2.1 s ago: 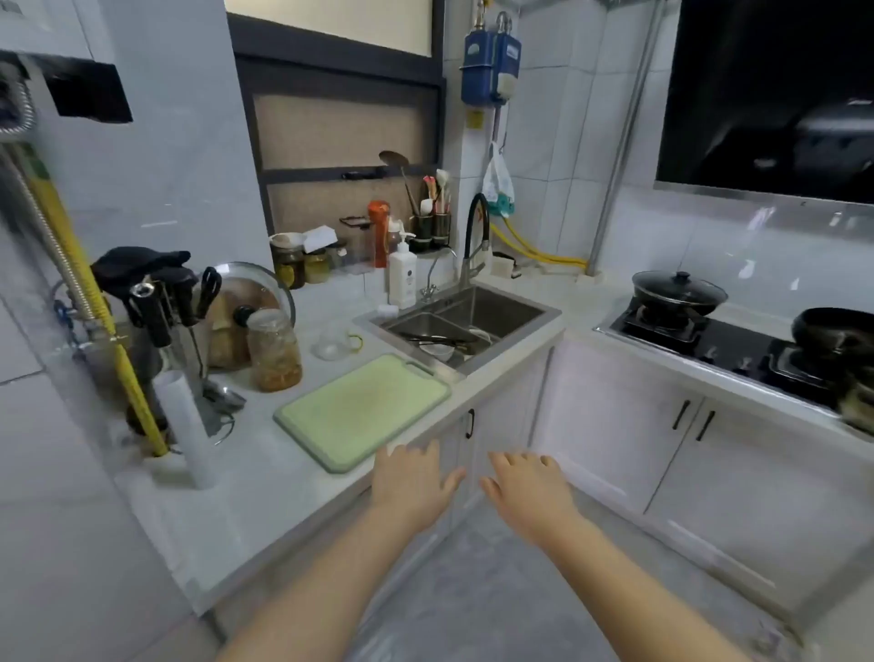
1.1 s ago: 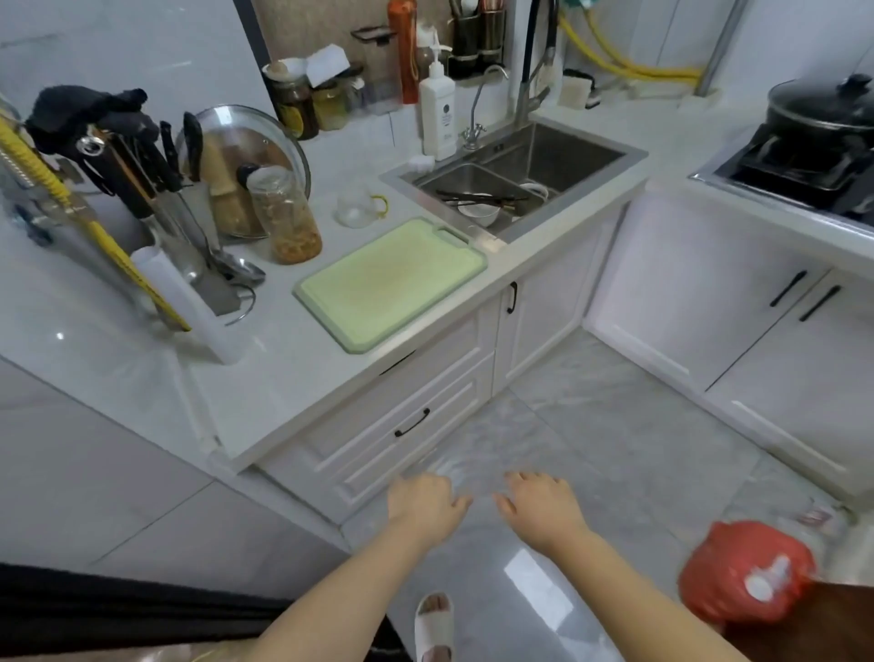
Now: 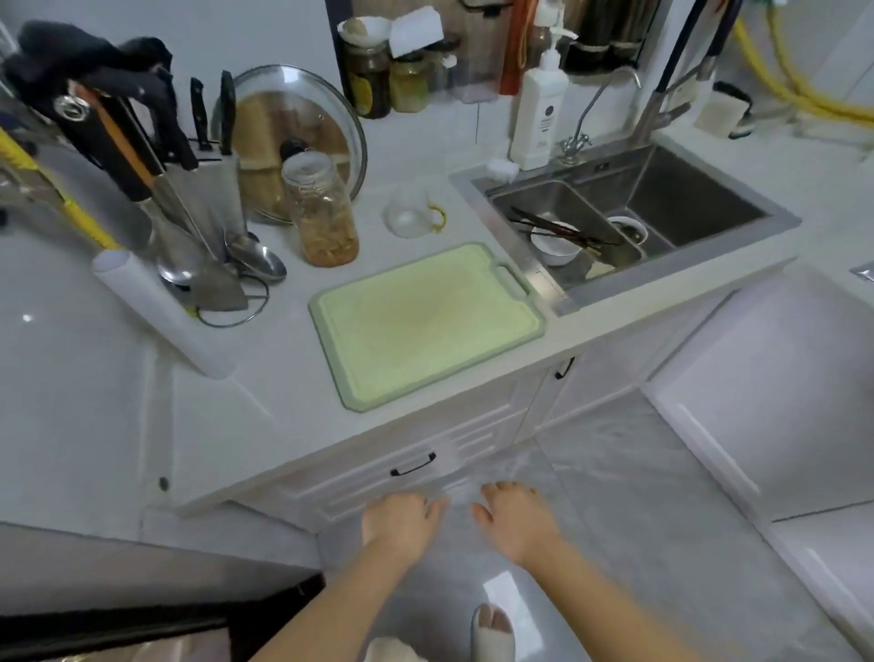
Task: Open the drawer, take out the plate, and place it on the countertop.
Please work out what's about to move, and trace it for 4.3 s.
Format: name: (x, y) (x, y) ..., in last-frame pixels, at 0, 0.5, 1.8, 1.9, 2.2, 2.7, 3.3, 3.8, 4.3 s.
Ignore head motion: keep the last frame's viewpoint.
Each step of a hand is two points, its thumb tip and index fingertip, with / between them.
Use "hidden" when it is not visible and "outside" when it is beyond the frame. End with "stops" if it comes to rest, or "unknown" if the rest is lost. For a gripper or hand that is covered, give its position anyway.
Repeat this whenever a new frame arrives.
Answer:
white pull-out dish drawer: (396, 440) (396, 440) (407, 438) (408, 435) (412, 439) (424, 464) (428, 497) (422, 515) (427, 525)
left hand: (441, 494)/(420, 509) (441, 454)/(421, 450) (419, 439)/(404, 425) (419, 440)/(403, 423) (424, 454)/(407, 432) (438, 480)/(422, 451) (444, 528)/(445, 507) (462, 561)/(456, 561) (480, 600)/(470, 601)
right hand: (476, 499)/(487, 488) (466, 456)/(469, 437) (431, 439)/(426, 416) (433, 440)/(426, 415) (440, 453)/(428, 423) (467, 470)/(450, 444) (489, 506)/(478, 508) (500, 551)/(492, 542) (515, 583)/(509, 577)

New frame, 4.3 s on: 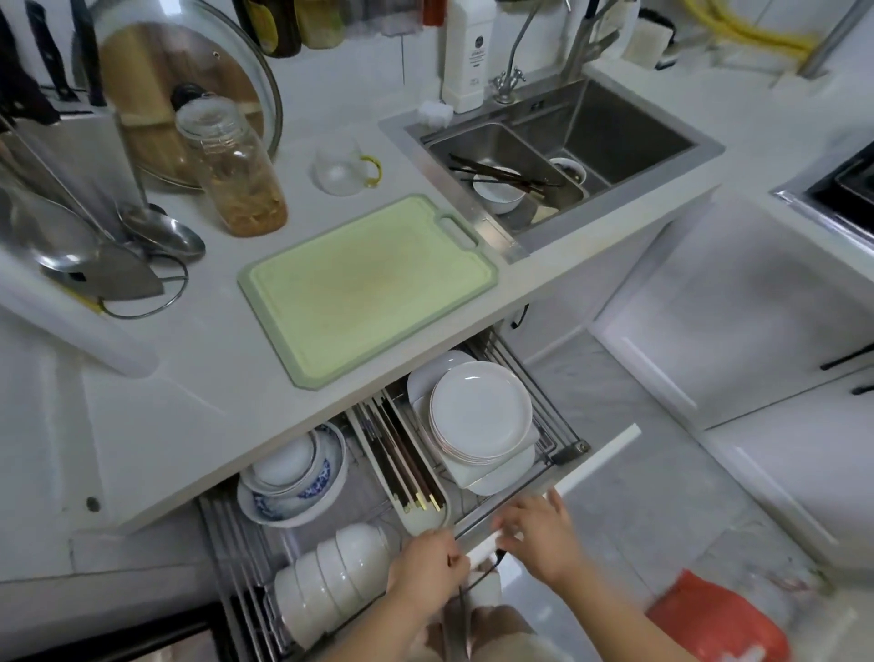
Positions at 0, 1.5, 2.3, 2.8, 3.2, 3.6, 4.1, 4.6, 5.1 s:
white pull-out dish drawer: (403, 491) (416, 461) stops
round white plate: (482, 408) (487, 382) (498, 386) (607, 390) (773, 434) outside outside outside outside
left hand: (465, 552)/(454, 555) (447, 432)/(426, 399) (453, 432)/(441, 400) (528, 413)/(516, 370) (637, 437)/(637, 385) (753, 446)/(735, 388) (773, 373)/(767, 328) (795, 323)/(782, 285) (834, 264)/(802, 231)
right hand: (496, 530)/(490, 525) (520, 433)/(522, 413) (537, 432)/(539, 400) (630, 440)/(637, 402) (755, 471)/(754, 430) outside outside outside outside

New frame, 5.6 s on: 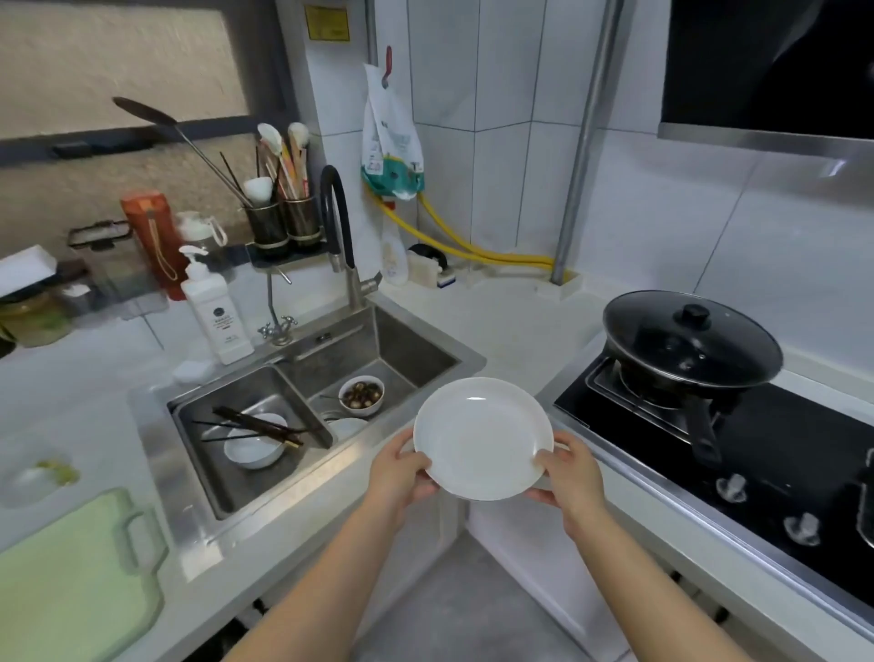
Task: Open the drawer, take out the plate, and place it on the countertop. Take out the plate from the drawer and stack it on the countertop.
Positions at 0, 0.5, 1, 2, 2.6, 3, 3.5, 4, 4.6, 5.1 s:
round white plate: (483, 438) (475, 374) (471, 340) (451, 302) stops
left hand: (431, 464)/(424, 428) (434, 391)/(432, 365) (436, 352)/(429, 333) (420, 305)/(416, 298) (426, 305)/(420, 298) (426, 306)/(421, 299) (421, 321)/(418, 321) (391, 362)/(390, 360) (332, 446)/(331, 451) (301, 619)/(307, 622)
right hand: (539, 457)/(539, 434) (526, 385)/(521, 372) (515, 342)/(510, 332) (479, 304)/(482, 300) (478, 305)/(479, 300) (479, 307)/(479, 301) (468, 314)/(472, 308) (430, 352)/(432, 348) (365, 428)/(360, 422) (319, 568)/(315, 566)

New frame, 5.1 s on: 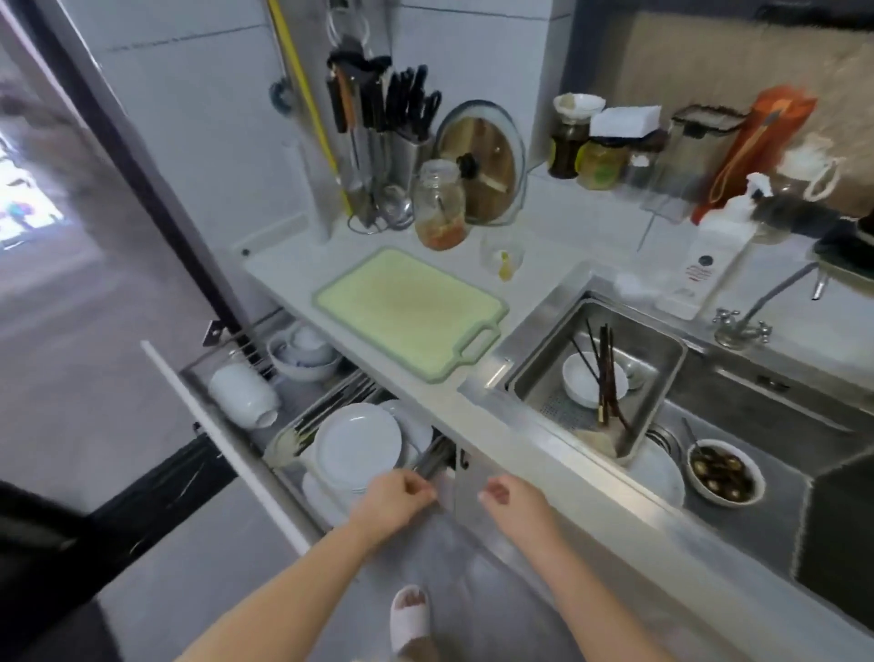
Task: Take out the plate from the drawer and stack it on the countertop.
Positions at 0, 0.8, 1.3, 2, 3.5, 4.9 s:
round white plate: (358, 445) (358, 445) (357, 441) (358, 445) (548, 479) outside
left hand: (435, 495)/(431, 502) (307, 424)/(309, 426) (319, 435)/(322, 418) (310, 433)/(327, 419) (485, 436)/(487, 431) outside
right hand: (478, 496)/(482, 491) (360, 451)/(369, 452) (380, 451)/(399, 447) (403, 457)/(406, 453) (623, 541)/(612, 521) outside

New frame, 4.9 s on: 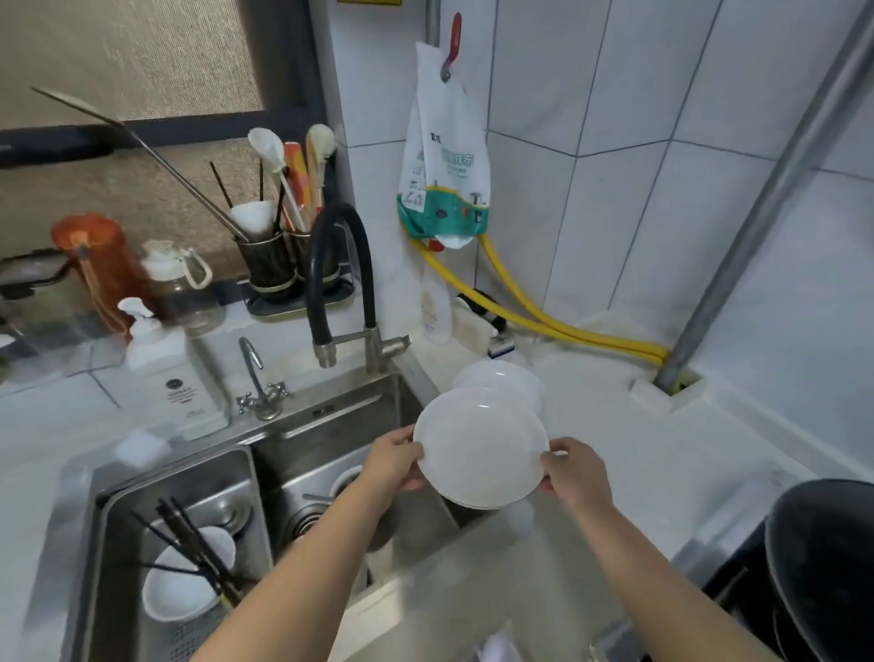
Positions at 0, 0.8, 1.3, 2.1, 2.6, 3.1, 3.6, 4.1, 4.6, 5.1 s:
round white plate: (481, 446) (501, 393) (500, 397) (500, 400) (496, 390) stops
left hand: (418, 458)/(431, 433) (456, 388)/(460, 374) (454, 390)/(456, 376) (453, 395)/(454, 384) (443, 444)/(440, 440) (399, 631)/(395, 637) outside outside outside outside
right hand: (546, 462)/(535, 455) (551, 402)/(538, 394) (547, 405)/(535, 398) (540, 413)/(542, 406) (506, 442)/(509, 435) (463, 594)/(463, 560) outside outside outside outside

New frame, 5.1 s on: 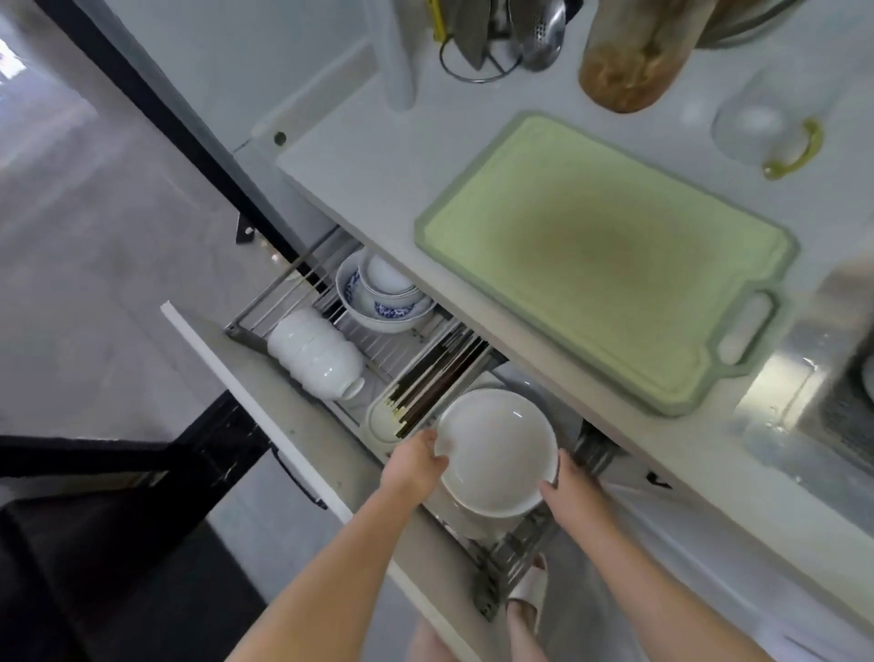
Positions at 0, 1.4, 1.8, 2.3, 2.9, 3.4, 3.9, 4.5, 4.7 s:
round white plate: (496, 452) (488, 457) (513, 479) (691, 632) outside outside outside outside outside
left hand: (443, 454)/(436, 432) (422, 431)/(429, 429) (442, 453)/(448, 448) (598, 588)/(627, 599) outside outside outside outside outside
right hand: (545, 479)/(554, 459) (549, 485)/(555, 460) (584, 522)/(591, 494) outside outside unknown

